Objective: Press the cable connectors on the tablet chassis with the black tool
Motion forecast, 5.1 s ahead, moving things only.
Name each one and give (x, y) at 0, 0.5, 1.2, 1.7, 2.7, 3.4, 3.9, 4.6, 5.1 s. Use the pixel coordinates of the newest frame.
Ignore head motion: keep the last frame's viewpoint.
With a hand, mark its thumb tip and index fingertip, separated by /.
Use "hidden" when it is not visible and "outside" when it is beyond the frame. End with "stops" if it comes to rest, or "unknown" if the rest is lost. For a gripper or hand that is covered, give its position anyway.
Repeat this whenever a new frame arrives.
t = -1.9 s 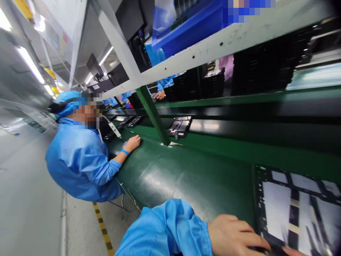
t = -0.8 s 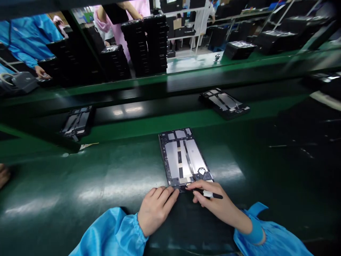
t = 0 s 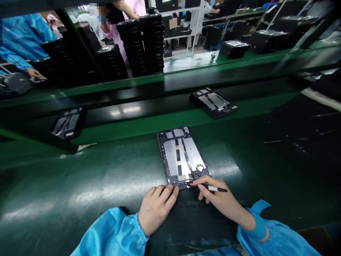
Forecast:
black tweezer tool with white band: (213, 188) (215, 193) (193, 199) (204, 172) (185, 164) (185, 164) (200, 167) stops
left hand: (171, 198)/(177, 188) (175, 210)/(179, 205) (178, 225)/(185, 219) (176, 215)/(181, 209) (171, 197)/(175, 192) (169, 198)/(177, 191) (168, 196)/(177, 189) (169, 196)/(179, 187) (172, 195)/(180, 186)
right hand: (196, 185)/(192, 186) (197, 194)/(195, 191) (182, 206)/(186, 207) (188, 180)/(192, 182) (175, 175)/(180, 175) (176, 175)/(179, 175) (189, 173)/(192, 176) stops

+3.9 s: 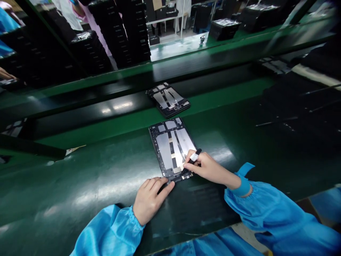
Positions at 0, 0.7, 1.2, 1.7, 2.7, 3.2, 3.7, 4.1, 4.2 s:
black tweezer tool with white band: (193, 158) (193, 159) (193, 160) (207, 147) (173, 130) (155, 117) (179, 132) (204, 163) (204, 160)
open tablet chassis: (174, 148) (174, 148) (174, 148) (176, 148) (101, 130) (75, 118) stops
open tablet chassis: (168, 99) (168, 99) (168, 99) (168, 99) (168, 99) (130, 106) (153, 133) (171, 154) (171, 153)
left hand: (165, 190)/(173, 183) (166, 189)/(175, 180) (168, 189)/(176, 179) (165, 189)/(172, 180) (93, 147)/(91, 145) (126, 127)/(120, 122) (142, 148)/(138, 141) (161, 179)/(153, 163) (161, 179)/(154, 162)
right hand: (184, 166)/(187, 167) (183, 166)/(186, 168) (183, 165)/(186, 168) (193, 149)/(196, 153) (169, 128)/(165, 123) (158, 119)/(152, 110) (171, 133)/(169, 126) (194, 169)/(191, 155) (195, 168)/(192, 153)

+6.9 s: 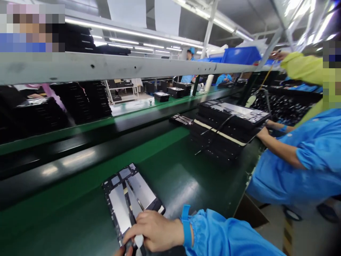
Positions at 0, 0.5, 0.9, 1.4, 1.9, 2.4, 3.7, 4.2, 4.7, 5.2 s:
black tweezer tool with white band: (139, 242) (140, 233) (150, 234) (159, 228) (164, 223) (162, 234) (156, 245) (149, 205) (138, 208) (138, 209)
right hand: (141, 240)/(124, 240) (139, 238)/(123, 234) (141, 236)/(134, 233) (147, 236)/(145, 234) (154, 228)/(153, 231) (152, 241)/(144, 242) outside (136, 225)/(146, 219) (126, 232)/(136, 226) (130, 230)/(135, 228)

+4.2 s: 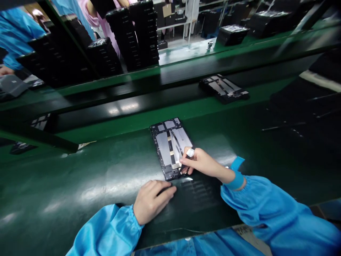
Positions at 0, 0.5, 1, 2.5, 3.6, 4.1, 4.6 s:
black tweezer tool with white band: (189, 154) (178, 153) (177, 153) (184, 150) (192, 155) stops
left hand: (170, 195)/(175, 189) (166, 184)/(169, 180) (166, 184)/(169, 180) (164, 185)/(172, 179) (165, 184)/(171, 179) (165, 184)/(174, 176) (168, 183)/(176, 174)
right hand: (177, 163)/(183, 163) (167, 164)/(174, 164) (169, 164)/(173, 164) (174, 160)/(178, 160) (181, 162)/(185, 163) stops

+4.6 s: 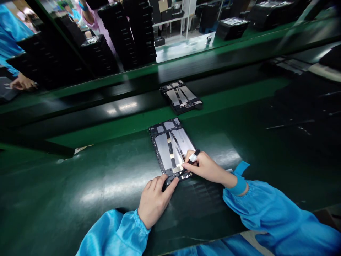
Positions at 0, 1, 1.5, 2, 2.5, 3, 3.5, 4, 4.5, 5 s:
black tweezer tool with white band: (192, 158) (201, 147) (205, 128) (185, 112) (209, 155) (205, 210) (200, 204) (186, 184) (184, 184) (183, 183)
open tablet chassis: (173, 149) (136, 129) (70, 120) stops
open tablet chassis: (181, 96) (181, 96) (181, 96) (162, 107) (175, 147) (181, 155) (178, 152) stops
left hand: (169, 187)/(177, 178) (149, 148)/(148, 139) (150, 133)/(152, 125) (158, 127)/(153, 116) (164, 170)/(159, 156) (173, 187)/(171, 176) (173, 185)/(174, 182) (174, 187)/(174, 182) (172, 186)/(173, 186) (166, 193)/(173, 185)
right hand: (183, 165)/(188, 167) (190, 146)/(186, 145) (199, 126)/(196, 121) (181, 110)/(182, 107) (198, 154)/(196, 148) (197, 204)/(188, 203) (197, 202)/(184, 203) (178, 180)/(174, 181) (182, 182)/(173, 181) (186, 182)/(171, 179)

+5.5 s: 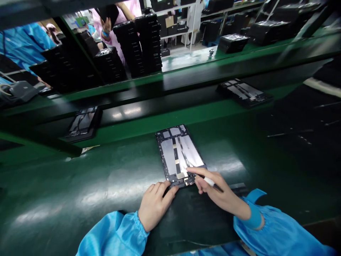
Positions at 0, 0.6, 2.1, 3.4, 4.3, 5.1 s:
black tweezer tool with white band: (209, 182) (206, 187) (200, 200) (184, 162) (185, 163) (198, 164)
left hand: (171, 193)/(177, 186) (171, 193)/(177, 186) (180, 229)/(191, 223) (169, 196)/(174, 191) (169, 196)/(174, 189) (169, 196)/(177, 188)
right hand: (195, 179)/(185, 174) (195, 185)/(190, 185) (190, 208)/(193, 208) (176, 173)/(179, 173) (176, 173)/(179, 174) (187, 172)/(191, 173)

